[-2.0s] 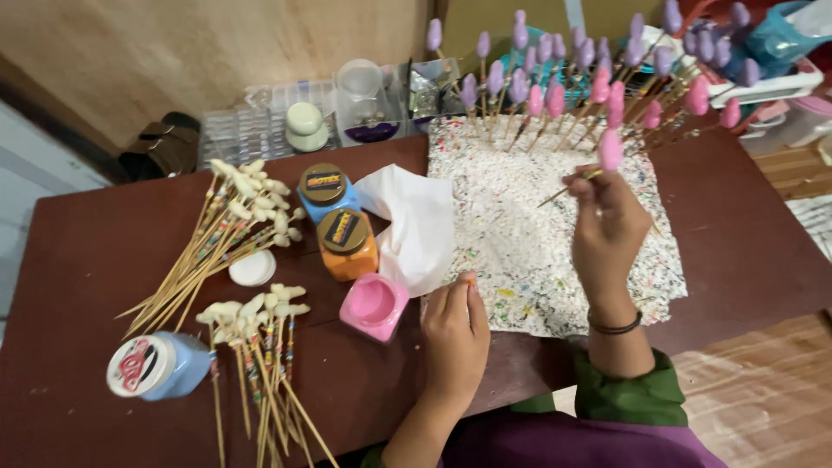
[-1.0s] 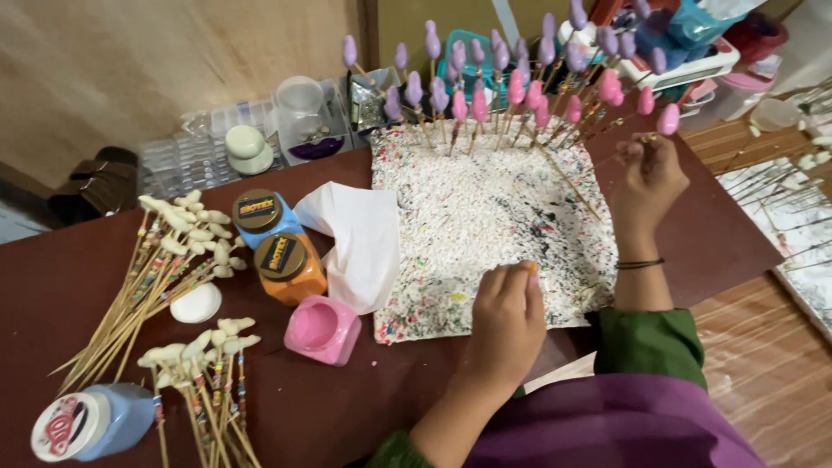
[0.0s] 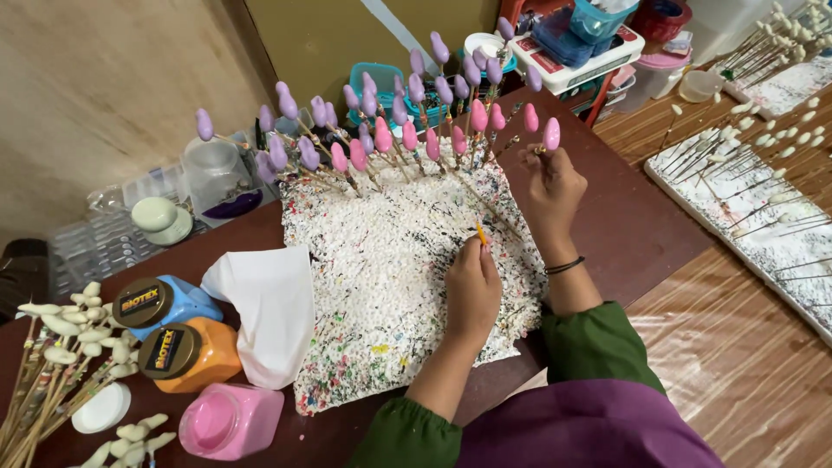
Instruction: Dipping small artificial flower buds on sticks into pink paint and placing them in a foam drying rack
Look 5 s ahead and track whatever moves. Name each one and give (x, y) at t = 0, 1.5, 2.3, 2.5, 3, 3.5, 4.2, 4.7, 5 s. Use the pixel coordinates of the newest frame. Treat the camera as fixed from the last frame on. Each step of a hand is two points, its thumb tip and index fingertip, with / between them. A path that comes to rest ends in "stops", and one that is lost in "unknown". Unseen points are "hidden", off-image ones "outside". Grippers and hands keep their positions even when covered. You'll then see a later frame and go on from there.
beaded stick with pink bud: (537, 151) (532, 156) (530, 161) (532, 161) (528, 164) (523, 165) (521, 162) (517, 167) (524, 169)
small thin orange tool: (481, 233) (508, 197) (504, 194) (503, 194) (391, 294) (325, 341) (329, 347) (332, 347) (325, 351)
left hand: (484, 249)/(492, 243) (508, 215)/(511, 207) (507, 211)/(513, 209) (506, 211)/(512, 207) (401, 301)/(402, 288) (335, 351)/(328, 339) (335, 359)/(335, 345) (344, 352)/(339, 339) (349, 372)/(333, 353)
right hand: (535, 153)/(532, 152) (526, 157)/(525, 164) (527, 162)/(525, 163) (529, 165)/(525, 164) (527, 176)/(525, 158) (525, 177)/(519, 158) (522, 177)/(518, 158) (513, 173)/(513, 160) (515, 176)/(519, 151)

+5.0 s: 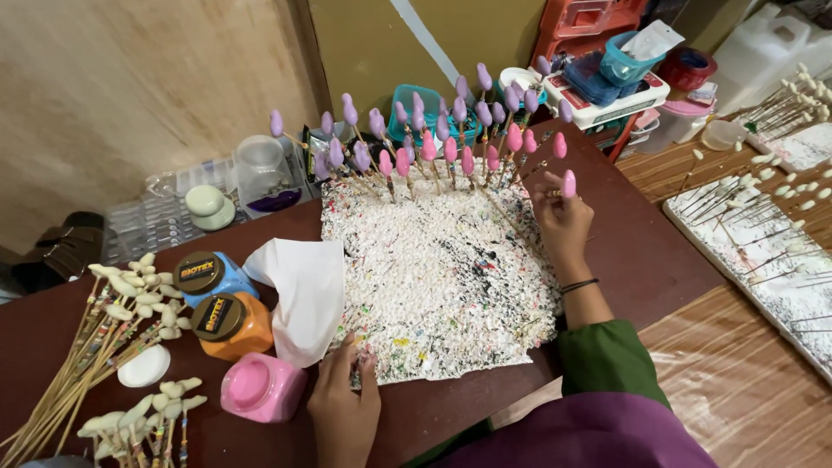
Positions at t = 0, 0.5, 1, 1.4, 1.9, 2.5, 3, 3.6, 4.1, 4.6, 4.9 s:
beaded stick with pink bud: (551, 194) (569, 182) (563, 176) (556, 182) (554, 191) (555, 191) (554, 188) (543, 182) hidden hidden hidden
left hand: (370, 364)/(357, 343) (369, 366)/(357, 342) (369, 367)/(355, 343) (370, 366)/(355, 341) (369, 366)/(355, 343) (370, 365)/(354, 340) (374, 364)/(357, 339) (385, 393)/(346, 363) outside outside/(89, 462) (133, 458)/(132, 457)
right hand: (542, 199)/(547, 177) (551, 193)/(548, 182) (555, 204)/(544, 179) (543, 208)/(541, 191) (541, 212)/(541, 196) (542, 210)/(539, 197) (536, 205)/(543, 180) (537, 249)/(571, 215) (326, 420)/(322, 386) outside/(119, 463) outside/(105, 444)

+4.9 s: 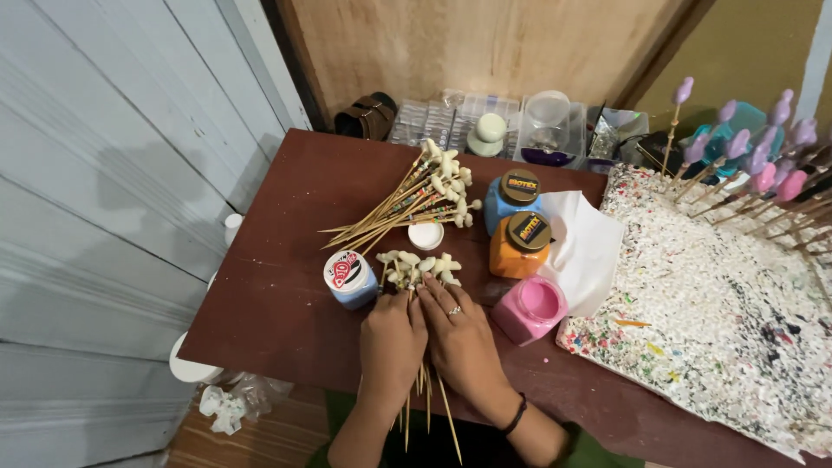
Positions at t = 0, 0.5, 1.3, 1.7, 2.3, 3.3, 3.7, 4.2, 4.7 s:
beaded flower bud stick: hidden hidden (475, 337) (515, 306) (535, 307) (539, 310) (540, 311) (504, 318) (514, 331)
left hand: (417, 305)/(411, 303) (415, 298)/(411, 289) (463, 347)/(468, 328) (488, 315)/(509, 294) (518, 319)/(514, 309) (533, 321)/(528, 322) (520, 327)/(525, 299) (485, 335)/(505, 301) (507, 345)/(514, 322)
right hand: (427, 325)/(421, 284) (425, 328)/(423, 284) (441, 342)/(435, 301) (536, 360)/(558, 346) (526, 347)/(571, 299) (523, 358)/(568, 306) (520, 354)/(569, 305) stops

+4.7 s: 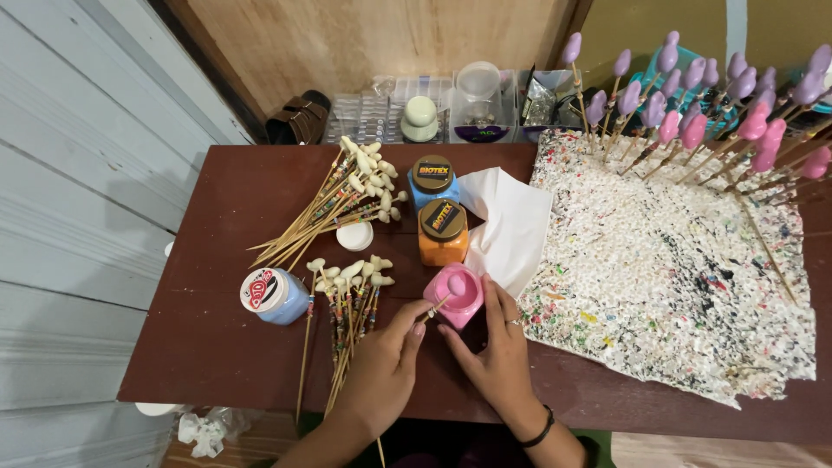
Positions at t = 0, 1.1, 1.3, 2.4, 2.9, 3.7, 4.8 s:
beaded flower bud stick: (428, 315) (432, 315) (443, 322) (435, 322) (439, 319) stops
left hand: (419, 330)/(430, 306) (423, 340)/(431, 306) (430, 345)/(439, 315) (418, 350)/(434, 317) (424, 344)/(437, 313) stops

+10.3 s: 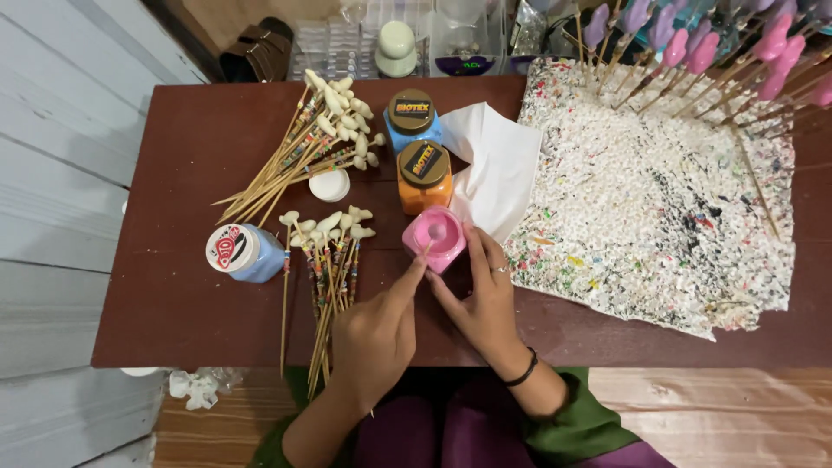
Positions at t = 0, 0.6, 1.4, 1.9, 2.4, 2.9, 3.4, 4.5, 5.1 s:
beaded flower bud stick: (420, 261) (423, 265) (419, 258) (422, 258) (421, 259) (420, 260) (420, 262) (424, 270) (442, 291)
left hand: (406, 296)/(417, 260) (407, 297)/(422, 259) (406, 290)/(417, 254) (409, 287)/(422, 252) (406, 289)/(421, 255) (404, 294)/(414, 258) (416, 291)/(417, 249) (412, 305)/(417, 265) (425, 336)/(435, 290)
right hand: (431, 276)/(468, 225) (431, 277)/(469, 227) (433, 277)/(469, 225) (434, 276)/(470, 225) (434, 275)/(470, 224) (435, 274)/(470, 224) (433, 275)/(473, 225) (432, 278)/(469, 227) (470, 313)/(472, 265)

